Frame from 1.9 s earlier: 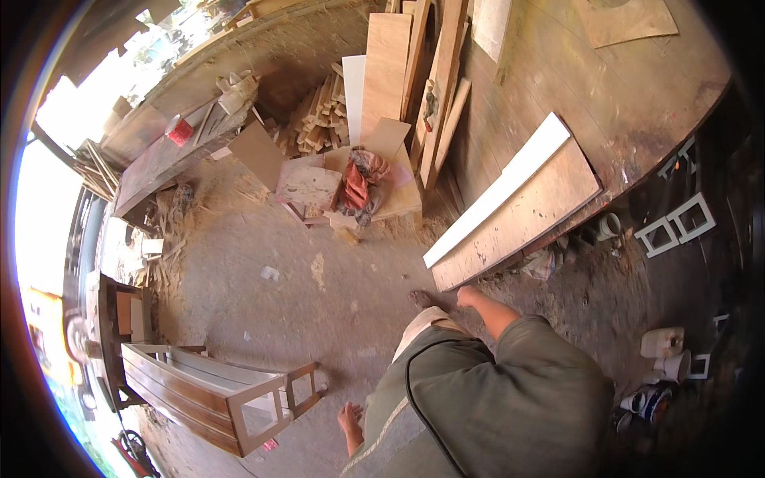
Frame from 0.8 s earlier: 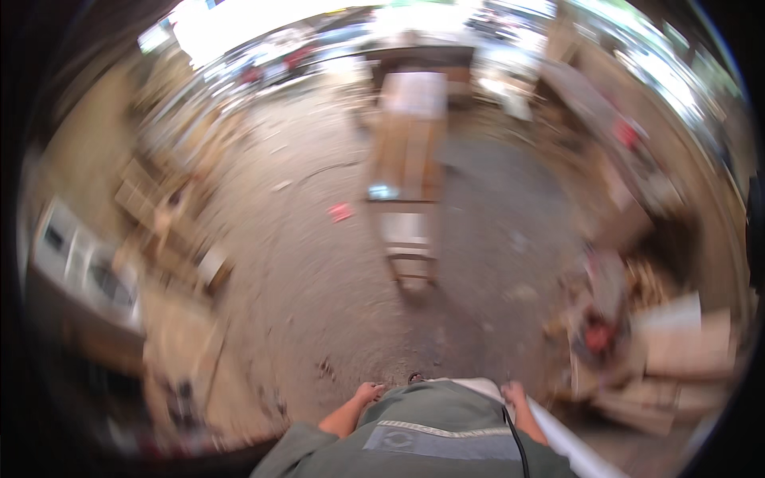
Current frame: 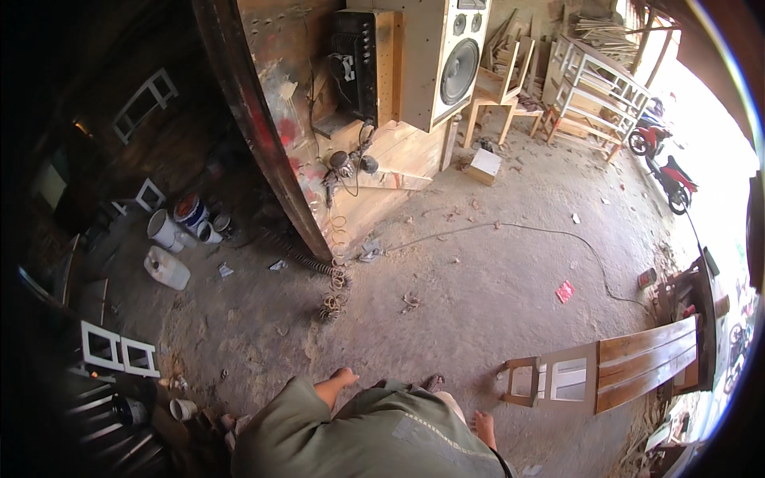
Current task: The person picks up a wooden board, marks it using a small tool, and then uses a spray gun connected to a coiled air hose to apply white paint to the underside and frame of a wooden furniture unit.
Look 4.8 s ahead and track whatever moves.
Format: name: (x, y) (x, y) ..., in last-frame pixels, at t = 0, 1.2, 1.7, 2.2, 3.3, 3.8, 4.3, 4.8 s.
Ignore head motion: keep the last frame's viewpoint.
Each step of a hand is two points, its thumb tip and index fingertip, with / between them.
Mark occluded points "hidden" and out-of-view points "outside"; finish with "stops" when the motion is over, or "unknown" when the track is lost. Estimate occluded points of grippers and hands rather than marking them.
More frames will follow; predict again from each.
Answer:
long paint-stained plywood board: outside outside outside outside outside outside outside (357, 442)
left hand: (362, 376)/(352, 378) outside outside outside outside unknown
right hand: (474, 413)/(473, 415) (383, 290)/(383, 287) (401, 332)/(401, 330) (383, 314)/(382, 312) (396, 314)/(398, 312) (404, 324)/(405, 322) (397, 343)/(394, 337) (330, 371)/(307, 352)

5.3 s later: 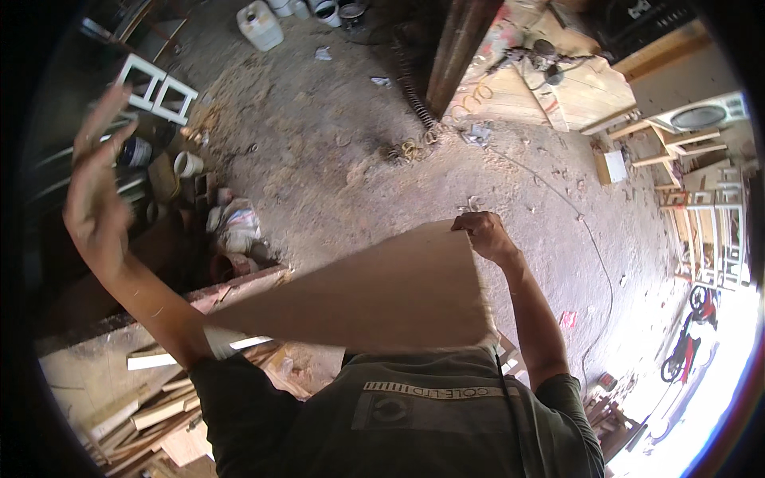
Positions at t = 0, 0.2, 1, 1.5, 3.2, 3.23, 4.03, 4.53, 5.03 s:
long paint-stained plywood board: (382, 293) (359, 172) (530, 219) (568, 253) outside outside outside outside outside
left hand: (114, 191)/(118, 128) (191, 183)/(196, 195) (522, 223)/(520, 234) (562, 210)/(562, 223) (590, 415)/(581, 424) (587, 424)/(577, 432) outside outside outside
right hand: (453, 236)/(455, 228) (479, 223)/(484, 221) (527, 227)/(531, 224) (562, 338)/(556, 343) (416, 399)/(411, 398) (410, 403)/(404, 403) (382, 437)/(376, 431) (370, 443)/(369, 440) outside

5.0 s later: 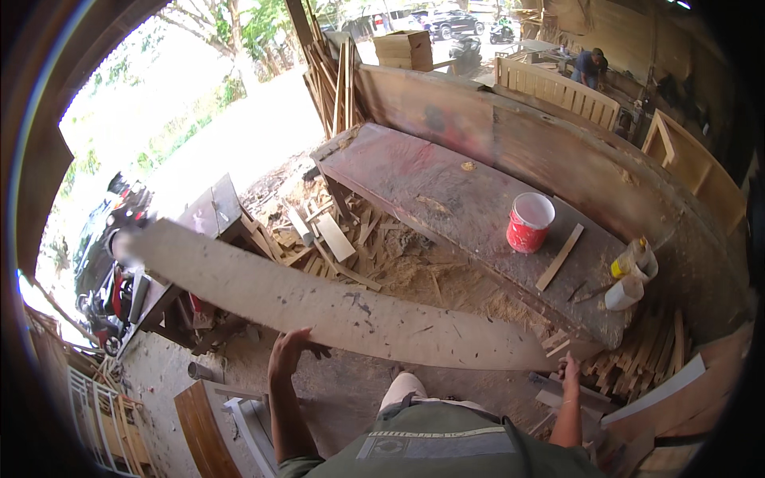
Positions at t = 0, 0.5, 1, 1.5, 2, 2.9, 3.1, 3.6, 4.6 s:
long paint-stained plywood board: (329, 313) (384, 186) (419, 199) (417, 196) (423, 196) (429, 202) (423, 209) (432, 238) (424, 239)
left hand: (302, 331)/(321, 341) (374, 204)/(382, 211) (398, 190)/(394, 199) (432, 195)/(425, 178) (423, 186)/(419, 165) (417, 170)/(412, 156) (416, 177)/(414, 159) (445, 229)/(438, 201) (397, 228)/(406, 228)
right hand: (567, 353)/(559, 363) (523, 335)/(525, 349) (468, 291)/(483, 296) (449, 250)/(467, 237) (431, 217)/(448, 205) (457, 258)/(448, 268) (444, 280)/(438, 286) (466, 362)/(458, 369) (487, 389)/(484, 395)

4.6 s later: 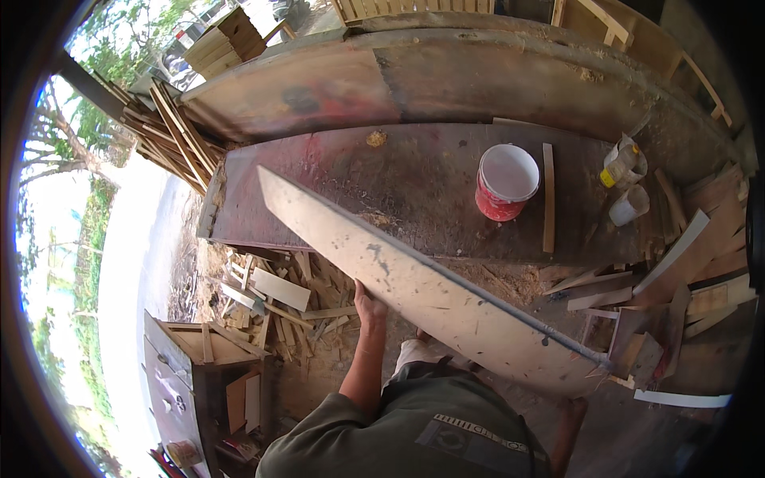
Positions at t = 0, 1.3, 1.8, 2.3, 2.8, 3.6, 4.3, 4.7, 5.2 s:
long paint-stained plywood board: (400, 281) (282, 250) (277, 248) (275, 247) (276, 248) (304, 224) (333, 231) (340, 235) (340, 235)
left hand: (355, 278)/(364, 269) (293, 243)/(299, 231) (290, 239)/(295, 230) (288, 238)/(293, 232) (287, 236)/(291, 233) (273, 236)/(286, 242) (287, 237)/(291, 254) (377, 292)/(383, 300) (518, 357)/(506, 352)
right hand: (564, 394)/(562, 396) (526, 331)/(526, 317) (516, 323)/(518, 303) (512, 318)/(514, 298) (508, 316)/(511, 298) (482, 335)/(494, 327) (490, 378)/(497, 378) (508, 407)/(509, 407) (533, 444)/(532, 443)

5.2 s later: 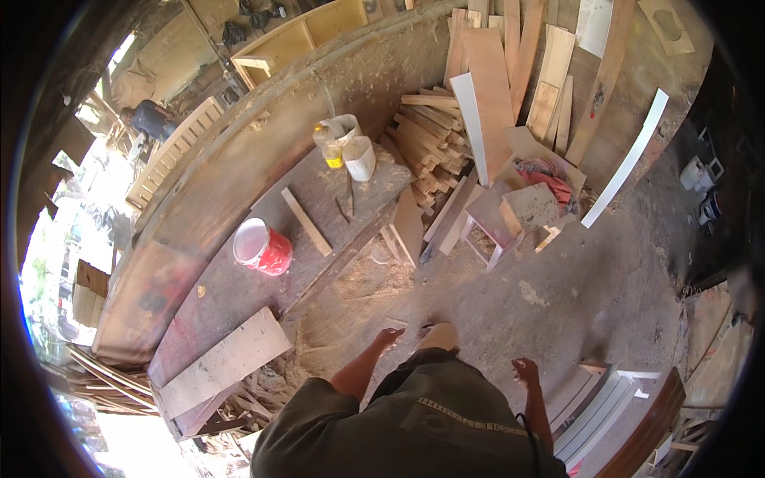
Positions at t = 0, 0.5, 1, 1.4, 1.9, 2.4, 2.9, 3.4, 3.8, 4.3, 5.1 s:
left hand: (406, 329)/(401, 335) (496, 280)/(481, 288) (552, 243)/(543, 247) (494, 332)/(490, 344) (493, 331)/(486, 333) (433, 306)/(436, 314) (434, 328)/(438, 334) (420, 318)/(420, 322) (396, 308)/(400, 314) (356, 304)/(363, 312) (351, 304)/(357, 312)
right hand: (512, 362)/(514, 362) (554, 381)/(554, 386) (585, 347)/(582, 352) (620, 309)/(622, 313) (570, 274)/(573, 276) (542, 257)/(547, 262) (503, 227)/(510, 229) (425, 160)/(429, 160) (411, 145)/(413, 143) (346, 120)/(340, 119) (375, 123)/(375, 122)

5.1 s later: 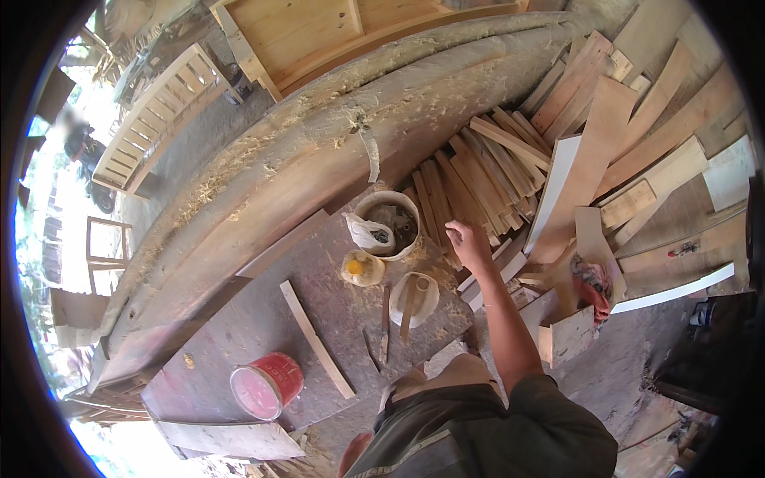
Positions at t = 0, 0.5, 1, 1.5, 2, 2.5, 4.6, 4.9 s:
left hand: (370, 433)/(373, 431) (385, 415)/(386, 412) (392, 431)/(394, 427) (405, 436)/(407, 431) (401, 434)/(407, 432) (433, 436)/(425, 432) (314, 463)/(316, 460) (287, 436)/(274, 430)
right hand: (449, 231)/(449, 225) (475, 255)/(475, 248) (397, 214)/(399, 211) (394, 203)/(394, 196) (389, 204)/(382, 192) (398, 209)/(400, 208) (297, 436)/(297, 434) (287, 429)/(287, 427)

